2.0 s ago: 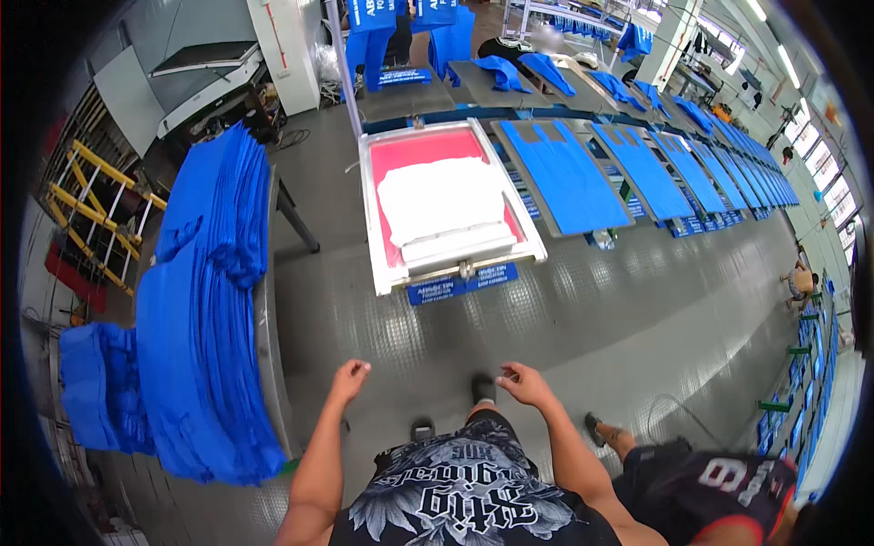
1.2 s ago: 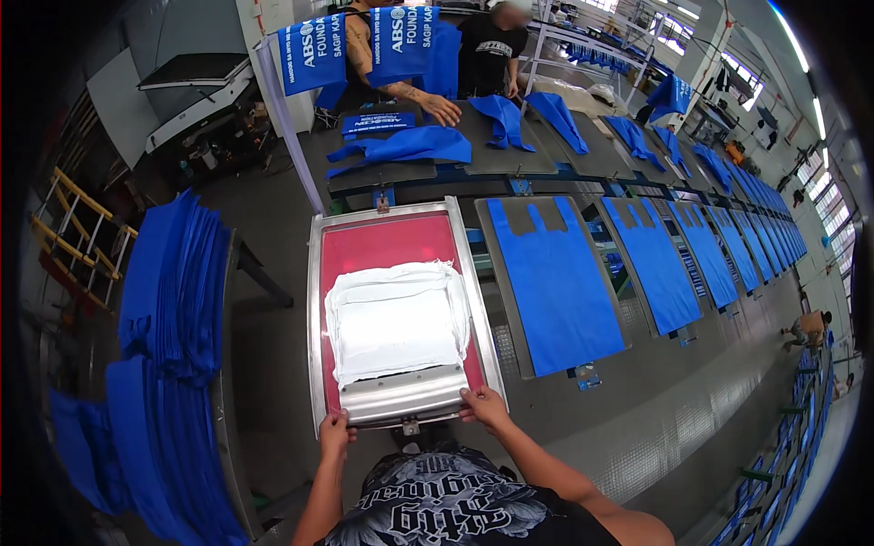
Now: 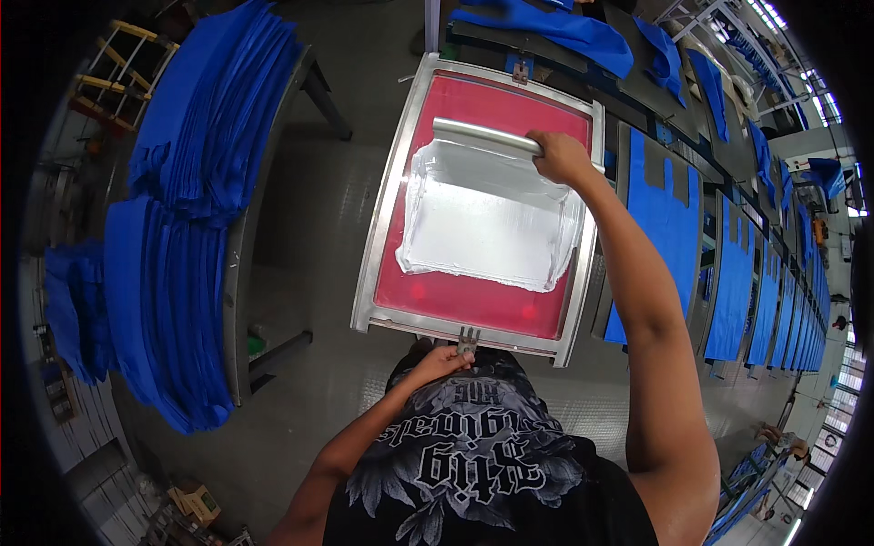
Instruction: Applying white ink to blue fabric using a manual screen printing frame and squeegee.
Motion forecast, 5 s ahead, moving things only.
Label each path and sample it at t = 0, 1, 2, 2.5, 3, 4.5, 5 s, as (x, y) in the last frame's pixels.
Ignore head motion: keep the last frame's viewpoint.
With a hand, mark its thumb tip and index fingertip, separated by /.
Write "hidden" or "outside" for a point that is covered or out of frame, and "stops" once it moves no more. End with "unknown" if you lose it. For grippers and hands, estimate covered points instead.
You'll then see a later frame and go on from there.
metal-handled squeegee: (508, 145) (504, 234) (482, 298) (491, 228) (486, 279) (499, 172) (502, 183)
left hand: (470, 353)/(471, 363) (467, 360)/(466, 366) (408, 302)/(420, 276) (421, 225)/(432, 209) (411, 284)/(425, 263) (443, 163)/(437, 150) (446, 175)/(448, 161)
right hand: (543, 159)/(530, 141) (536, 250)/(524, 231) (557, 324)/(550, 302) (562, 258)/(552, 238) (556, 303)/(545, 287) (569, 202)/(557, 183) (570, 211)/(559, 193)

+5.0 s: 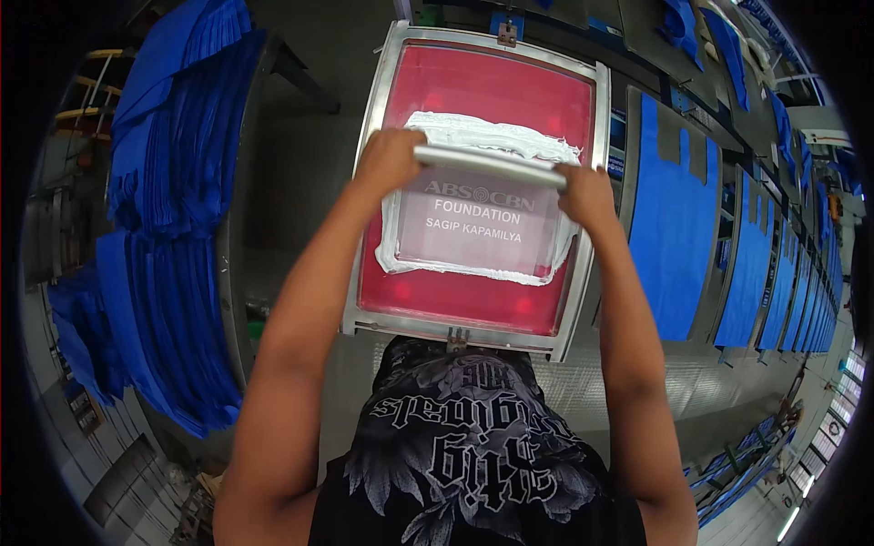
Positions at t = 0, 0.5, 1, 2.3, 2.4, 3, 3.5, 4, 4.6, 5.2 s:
aluminum screen printing frame with red mesh: (483, 187) (483, 187) (478, 199) (482, 190) (504, 199) (647, 233) (638, 242) (643, 234) stops
metal-handled squeegee: (488, 165) (498, 109) (488, 109) (482, 230) (506, 243) (660, 273) (651, 261) (646, 303) (658, 270) (668, 239)
left hand: (422, 161)/(424, 145) (436, 322)/(426, 320) (466, 359)/(459, 375) (334, 234)/(334, 222) (349, 252)/(347, 237) (575, 277)/(557, 261) (574, 261)/(553, 246) (629, 315)/(630, 278) (608, 276)/(624, 254) (629, 235)/(626, 217)
right hand: (568, 191)/(556, 171) (574, 139)/(562, 114) (549, 128)/(526, 104) (555, 249)/(564, 229) (586, 266)/(592, 249) (704, 298)/(704, 286) (700, 282)/(699, 268) (695, 322)/(697, 306) (691, 292)/(691, 277) (708, 261)/(700, 244)

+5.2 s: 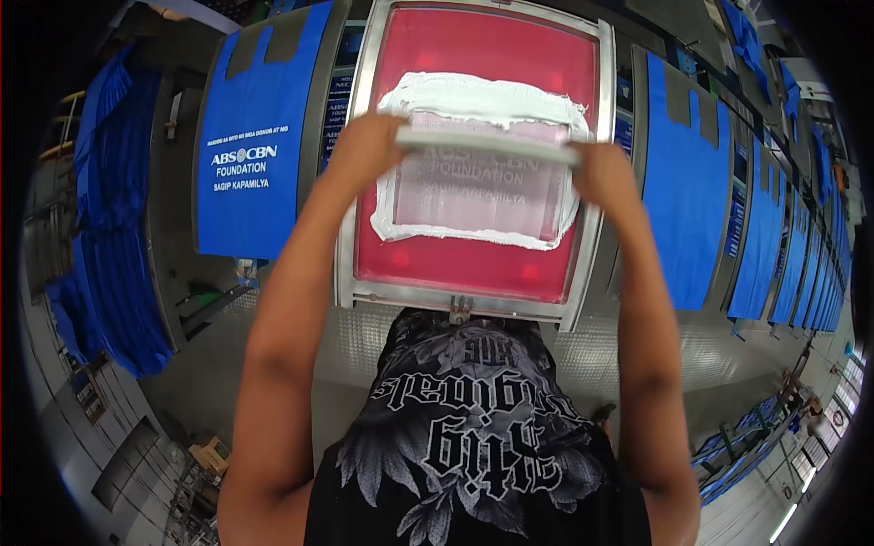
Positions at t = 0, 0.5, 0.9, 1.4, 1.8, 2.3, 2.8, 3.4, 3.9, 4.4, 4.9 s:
aluminum screen printing frame with red mesh: (479, 153) (479, 153) (479, 153) (479, 153) (483, 153) (483, 148) (479, 156) (550, 173) (561, 170) (559, 177) (559, 178)
metal-handled squeegee: (486, 146) (490, 129) (487, 138) (500, 73) (492, 66) (470, 259) (486, 194) (553, 217) (572, 200) (572, 200) (569, 207)
left hand: (409, 150)/(406, 131) (419, 129)/(414, 111) (418, 139)/(415, 118) (449, 302)/(425, 305) (469, 325)/(466, 338) (470, 313)/(462, 334) (356, 214)/(348, 213) (429, 208)/(422, 194) (458, 204)/(449, 191) (459, 198)/(451, 186) (456, 202)/(445, 191)
right hand: (584, 175)/(567, 152) (583, 157)/(568, 139) (576, 166)/(564, 149) (591, 101)/(578, 77) (559, 83)/(537, 62) (529, 282)/(519, 261) (569, 221)/(571, 207) (616, 251)/(622, 234) (634, 230)/(640, 213) (631, 229)/(636, 210) (629, 234)/(634, 217)

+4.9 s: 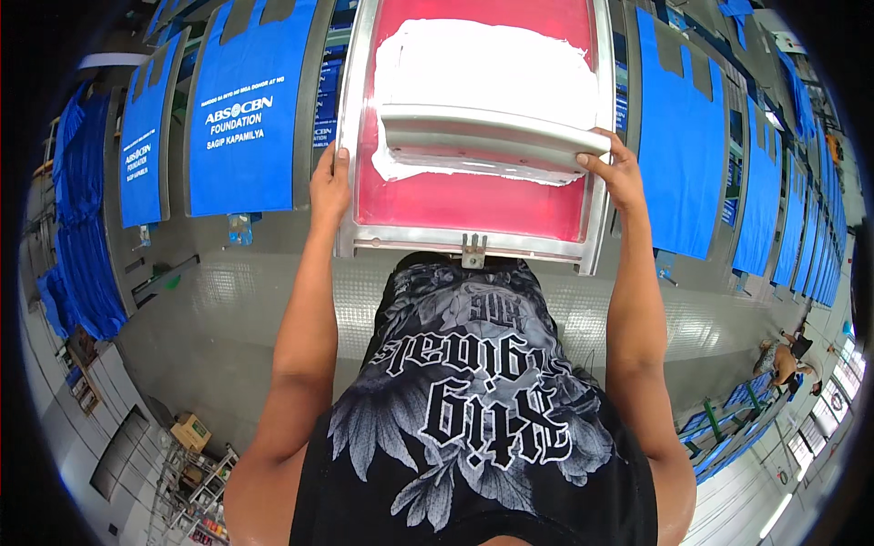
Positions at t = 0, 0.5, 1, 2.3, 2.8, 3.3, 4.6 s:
metal-handled squeegee: (492, 135) (484, 183) (479, 122) (483, 185) (481, 159) (484, 36) (482, 181)
left hand: (344, 152)/(337, 145) (415, 186)/(416, 152) (401, 140)/(411, 111) (395, 192)/(406, 171) (395, 166)/(401, 143) (415, 45)/(403, 25) (474, 254)/(461, 278)
right hand: (579, 159)/(584, 138) (580, 200)/(570, 178) (566, 150)/(554, 130) (574, 202)/(557, 179) (582, 178)/(563, 155) (572, 57)/(554, 40) (556, 198)/(547, 168)

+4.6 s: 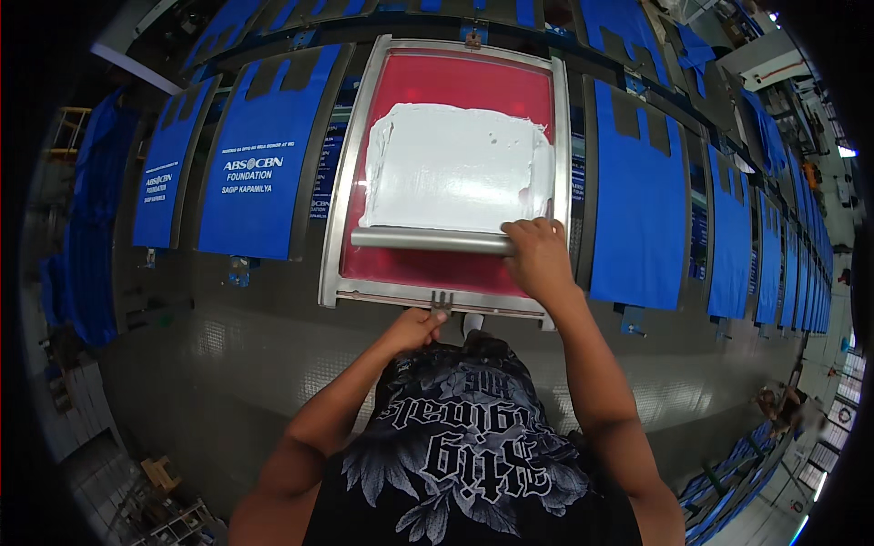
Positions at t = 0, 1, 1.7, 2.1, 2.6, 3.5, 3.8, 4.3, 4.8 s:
aluminum screen printing frame with red mesh: (455, 171) (612, 204) (627, 217) (626, 215) (633, 212) stops
metal-handled squeegee: (451, 242) (624, 243) (644, 231) (641, 240) (659, 212) (649, 219) (645, 222) (645, 257) (647, 148)
left hand: (446, 313)/(434, 337) (510, 236)/(498, 226) (549, 228)/(533, 223) (560, 238)/(539, 228) (619, 202)/(624, 188) (606, 215)/(604, 202) (608, 216)/(612, 204) (602, 261)/(609, 243) (635, 189)/(628, 160)
right hand: (516, 256)/(507, 228) (680, 262)/(678, 250) (690, 249)/(687, 238) (687, 257)/(685, 246) (699, 232)/(693, 216) (691, 238)/(683, 224) (683, 241)/(675, 227) (684, 278)/(678, 259) (695, 179)/(688, 163)

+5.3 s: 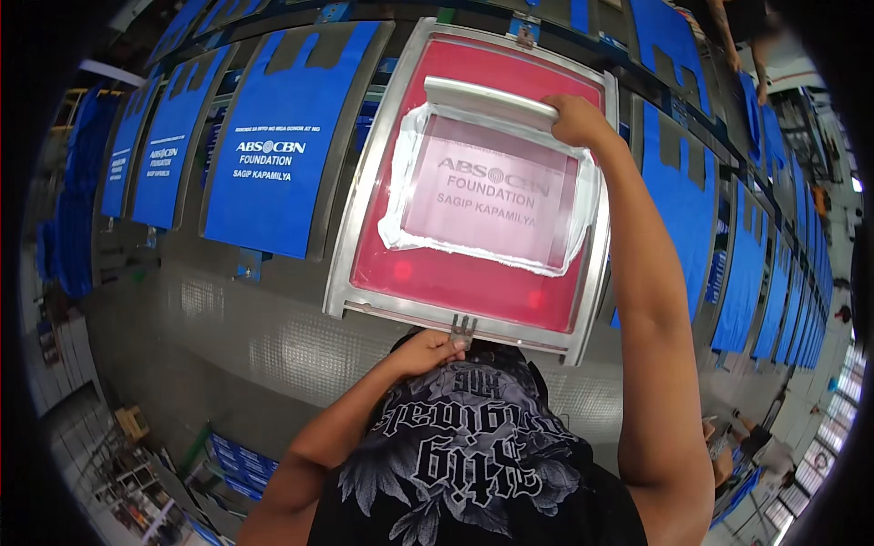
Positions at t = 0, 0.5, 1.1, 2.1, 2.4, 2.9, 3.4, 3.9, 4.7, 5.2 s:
aluminum screen printing frame with red mesh: (486, 186) (485, 180) (470, 181) (644, 236) (643, 243) (649, 236) stops
metal-handled squeegee: (503, 106) (473, 271) (473, 212) (658, 257) (656, 260) (653, 302) (660, 253) (670, 222) (660, 296) (675, 198)
left hand: (463, 342)/(460, 359) (465, 330)/(457, 351) (335, 213)/(331, 207) (581, 257)/(562, 242) (583, 252)/(565, 239) (633, 310)/(640, 286) (621, 254)/(635, 236) (642, 212)/(642, 199) (617, 291)/(624, 278) (644, 194)/(636, 172)
right hand: (562, 123)/(542, 101) (525, 295)/(517, 270) (543, 230)/(548, 219) (701, 278)/(699, 267) (698, 282)/(696, 269) (695, 318)/(695, 306) (687, 276)/(687, 262) (701, 244)/(697, 228) (695, 311)/(690, 295) (709, 221)/(700, 204)

